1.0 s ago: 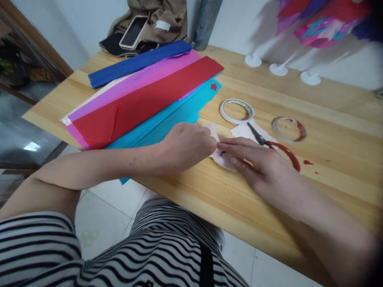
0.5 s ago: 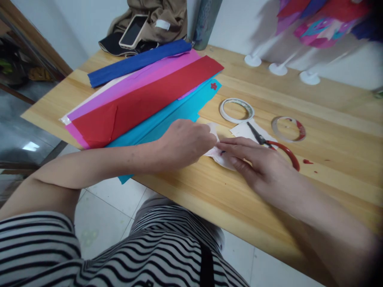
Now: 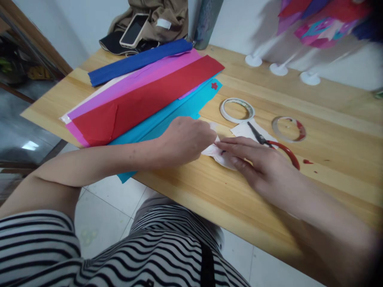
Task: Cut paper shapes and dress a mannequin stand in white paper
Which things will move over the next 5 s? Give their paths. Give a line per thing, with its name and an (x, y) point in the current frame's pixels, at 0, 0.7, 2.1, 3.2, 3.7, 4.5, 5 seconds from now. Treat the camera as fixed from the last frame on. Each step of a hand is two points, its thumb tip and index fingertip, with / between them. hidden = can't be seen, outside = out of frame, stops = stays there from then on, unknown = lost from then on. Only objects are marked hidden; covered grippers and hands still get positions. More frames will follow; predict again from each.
white mannequin stand wrapped in white paper: (223, 158) (223, 159) (216, 156) (213, 149) stops
left hand: (192, 137)/(192, 145) (198, 138)/(201, 147) (199, 138)/(201, 149) (197, 127)/(197, 131) (202, 139)/(201, 145) (195, 137)/(191, 145) (195, 137)/(195, 143)
right hand: (229, 154)/(210, 146) (229, 156)/(209, 145) (222, 161)/(204, 153) (219, 161)/(205, 152) stops

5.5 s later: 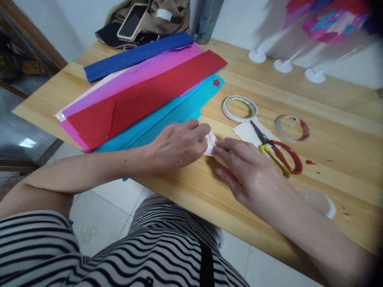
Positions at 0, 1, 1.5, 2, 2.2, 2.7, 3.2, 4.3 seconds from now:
white mannequin stand wrapped in white paper: (213, 149) (230, 160) (230, 160) (229, 160) (230, 158) (230, 158) (228, 160) (226, 161)
right hand: (220, 163)/(207, 151) (215, 135)/(217, 144) (210, 138)/(216, 143) (211, 140)/(214, 144) (213, 138)/(215, 142) (216, 136)/(219, 138) (223, 146)/(224, 149) (220, 144)/(222, 148)

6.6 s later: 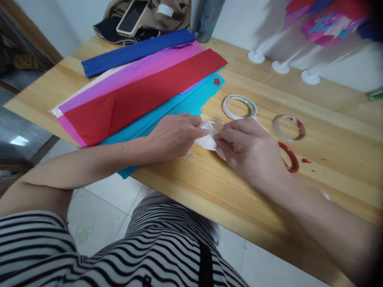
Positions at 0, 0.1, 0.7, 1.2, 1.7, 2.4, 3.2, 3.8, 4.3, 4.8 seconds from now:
white mannequin stand wrapped in white paper: (214, 144) (213, 144) (214, 145) (224, 152) (223, 152) (220, 148) (216, 145) (209, 141) (240, 122) (325, 66)
left hand: (194, 131)/(200, 135) (194, 128)/(200, 131) (196, 131)/(205, 137) (194, 131)/(200, 141) (203, 137)/(207, 141) (204, 138)/(206, 142) (197, 134)/(212, 135) (193, 112)/(205, 113) (190, 100)/(196, 91) (274, 135)/(279, 51)
right hand: (218, 137)/(214, 140) (217, 137)/(213, 140) (221, 140)/(212, 141) (230, 142)/(220, 145) (227, 146)/(217, 147) (227, 153)/(214, 148) (224, 154)/(213, 141) (214, 155)/(206, 140) unknown

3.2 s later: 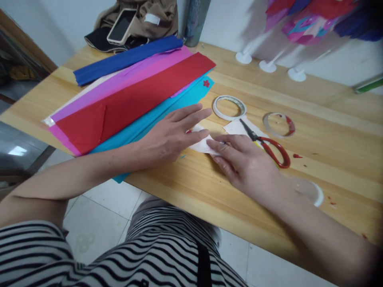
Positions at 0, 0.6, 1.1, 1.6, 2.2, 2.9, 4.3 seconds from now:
white mannequin stand wrapped in white paper: (207, 146) (201, 143) (225, 123) (289, 70) (311, 63) (320, 57) (318, 55)
left hand: (187, 137)/(203, 137) (181, 116)/(193, 116) (177, 105)/(183, 95) (248, 136)/(251, 57) (353, 98)/(313, 56) unknown
right hand: (215, 155)/(204, 143) (206, 156)/(198, 141) unknown

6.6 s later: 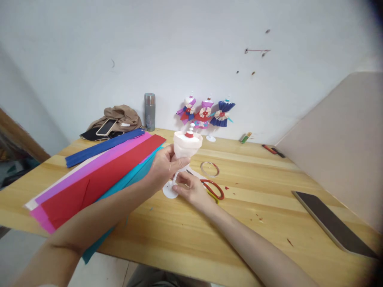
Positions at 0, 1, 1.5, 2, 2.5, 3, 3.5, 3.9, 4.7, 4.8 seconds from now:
left hand: (195, 159)/(188, 151) (181, 151)/(189, 159) (183, 153)/(187, 161) (187, 159)/(180, 165) (185, 161)/(178, 168) (187, 158)/(179, 166) (186, 154)/(177, 166) (184, 149)/(185, 157) (190, 149)/(186, 159) (190, 149)/(187, 159)
right hand: (170, 185)/(170, 179) (173, 182)/(173, 186) (171, 183)/(172, 187) (171, 185)/(170, 188) (169, 186)/(167, 189) (167, 188)/(170, 195) (169, 186)/(168, 188) (190, 165)/(189, 166) (190, 149)/(194, 153) (190, 150)/(194, 153)

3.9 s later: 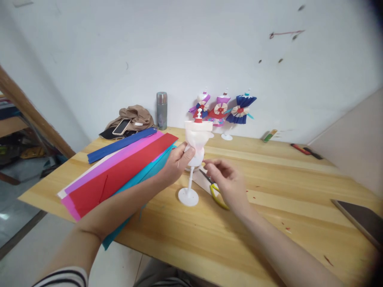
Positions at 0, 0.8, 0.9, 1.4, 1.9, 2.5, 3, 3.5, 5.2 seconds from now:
left hand: (197, 148)/(198, 156) (203, 147)/(199, 158) (203, 148)/(199, 158) (202, 147)/(199, 156) (204, 148)/(201, 157) (205, 147)/(205, 155) (200, 149)/(198, 156) (195, 148)/(195, 156) (199, 151)/(197, 156)
right hand: (203, 165)/(202, 165) (204, 148)/(208, 151) (204, 148)/(208, 151) (207, 150)/(209, 152) (209, 149)/(214, 155) (206, 150)/(211, 152) (205, 150)/(210, 152) (202, 152)/(204, 152) (204, 154)/(204, 153)

